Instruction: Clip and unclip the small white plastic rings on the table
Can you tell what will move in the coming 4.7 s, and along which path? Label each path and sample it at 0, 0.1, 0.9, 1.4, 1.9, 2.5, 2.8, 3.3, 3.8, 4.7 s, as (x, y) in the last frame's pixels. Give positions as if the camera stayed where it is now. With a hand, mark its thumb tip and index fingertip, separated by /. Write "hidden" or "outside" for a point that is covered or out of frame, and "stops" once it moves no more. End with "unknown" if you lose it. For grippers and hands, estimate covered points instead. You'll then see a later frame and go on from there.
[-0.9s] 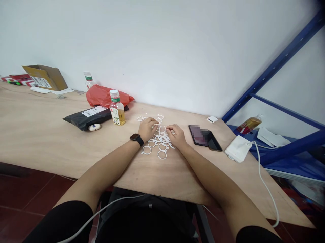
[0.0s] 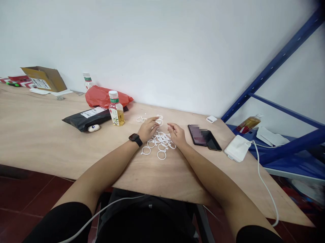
white plastic ring: (159, 122) (164, 125) (163, 131) (161, 132) hidden hidden hidden hidden hidden hidden
white plastic ring: hidden hidden hidden (155, 126) (154, 126) (163, 128) (164, 127) (164, 126) (163, 130) hidden
left hand: (158, 126)/(159, 126) (161, 129)/(163, 129) (164, 130)/(165, 131) (152, 126)/(153, 125) (151, 126)/(151, 128) (164, 130)/(163, 129) (164, 130)/(164, 130) (162, 128)/(163, 127) (153, 128)/(153, 128) (151, 127)/(153, 130)
right hand: (169, 127)/(167, 124) (169, 127)/(167, 123) (165, 130)/(164, 131) (165, 132)/(162, 131) (165, 131)/(163, 130) stops

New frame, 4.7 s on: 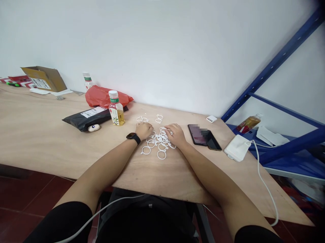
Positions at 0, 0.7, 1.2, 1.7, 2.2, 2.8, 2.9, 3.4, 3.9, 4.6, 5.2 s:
white plastic ring: (152, 128) (162, 129) (163, 130) (163, 130) hidden hidden hidden hidden hidden hidden hidden
white plastic ring: (158, 121) (158, 121) (158, 121) (158, 121) (159, 120) (167, 126) (167, 126) (168, 127) (164, 129) hidden hidden
white plastic ring: (139, 119) (139, 119) (139, 119) (139, 119) (139, 119) (139, 119) (139, 119) (139, 119) (140, 119) (165, 126) (167, 128)
left hand: (151, 127)/(153, 130) (161, 130)/(163, 129) (162, 131)/(164, 128) (156, 122)/(156, 122) (157, 122)/(160, 123) (166, 127)/(168, 124) (166, 126)/(168, 125) (167, 126)/(167, 126) (143, 120)/(141, 121) (164, 131)/(165, 131) (167, 127)/(167, 127)

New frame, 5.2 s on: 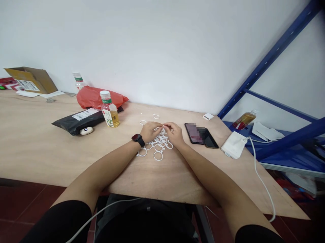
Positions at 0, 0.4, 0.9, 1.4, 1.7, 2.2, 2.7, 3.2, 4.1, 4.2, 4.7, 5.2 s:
white plastic ring: (143, 122) (143, 122) (144, 122) (160, 126) (162, 127) (159, 128) (162, 129) hidden hidden hidden hidden hidden
white plastic ring: (156, 116) (156, 116) (156, 116) (156, 116) (156, 116) (156, 116) (156, 116) (156, 116) (157, 120) (158, 121) (159, 126) (160, 129)
left hand: (163, 127)/(164, 127) (163, 127)/(164, 128) (141, 123)/(143, 119) (161, 127)/(161, 128) (163, 129)/(163, 130) (163, 129)/(163, 127) (163, 128)/(163, 128) (158, 127)/(158, 129) (154, 122)/(156, 120) (156, 122)/(158, 121) (158, 124)/(158, 126) (154, 122)/(154, 123)
right hand: (164, 126)/(163, 125) (165, 126)/(164, 127) (164, 129)/(162, 129) (164, 128)/(163, 126) (165, 128)/(161, 127) (165, 128)/(162, 126) (165, 127)/(163, 127) (161, 120)/(159, 119) (159, 119)/(159, 119) (159, 120)/(159, 120) (159, 123)/(160, 125) (164, 124)/(164, 124)

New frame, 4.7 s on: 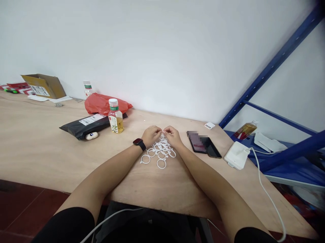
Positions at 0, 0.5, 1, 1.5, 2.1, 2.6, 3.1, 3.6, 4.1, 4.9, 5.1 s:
right hand: (163, 131)/(163, 133) (167, 131)/(167, 132) (160, 137)/(158, 135) (160, 137)/(158, 135) (160, 138)/(158, 135) (162, 136)/(160, 134) (163, 133)/(160, 133) (164, 131)/(162, 131) (163, 133)/(162, 134) stops

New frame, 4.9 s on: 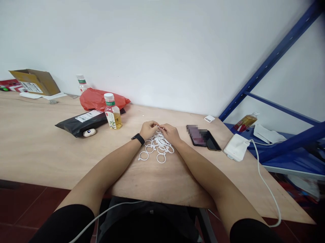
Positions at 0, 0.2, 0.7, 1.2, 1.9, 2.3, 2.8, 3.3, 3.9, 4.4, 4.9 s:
white plastic ring: (159, 128) (159, 127) (170, 126) (174, 127) (174, 127) hidden hidden hidden hidden hidden hidden
right hand: (160, 128)/(158, 127) (160, 128)/(157, 127) (168, 126)/(167, 124) (162, 132)/(159, 131) (162, 133)/(160, 131) (164, 127)/(161, 126) (164, 130)/(161, 127) (169, 126)/(165, 125) (163, 130)/(160, 129) (160, 130)/(160, 129) (164, 129)/(162, 130)

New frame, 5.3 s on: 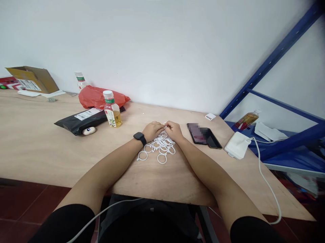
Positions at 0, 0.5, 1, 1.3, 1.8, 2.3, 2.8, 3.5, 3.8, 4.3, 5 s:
white plastic ring: hidden hidden hidden (165, 133) (164, 130) (161, 124) (162, 126) (161, 123) (159, 123) hidden hidden
white plastic ring: hidden hidden hidden hidden hidden hidden hidden (159, 135) (159, 133) (162, 128) (163, 128)
left hand: (164, 129)/(167, 127) (165, 129)/(169, 127) (165, 135)/(165, 132) (167, 137)/(165, 136) (163, 130)/(162, 132) (162, 127)/(163, 128) (162, 128)/(162, 129) (158, 124)/(159, 123) (155, 124)/(154, 124) (160, 128)/(162, 127) (161, 130)/(163, 130)
right hand: (167, 128)/(165, 129) (169, 126)/(167, 128) (172, 122)/(171, 123) (174, 123)/(172, 124) (169, 128)/(166, 126) (163, 126)/(161, 122) (164, 128)/(161, 125) (166, 127)/(163, 122) (163, 135)/(159, 135) (164, 126)/(162, 127) (165, 129)/(163, 128)

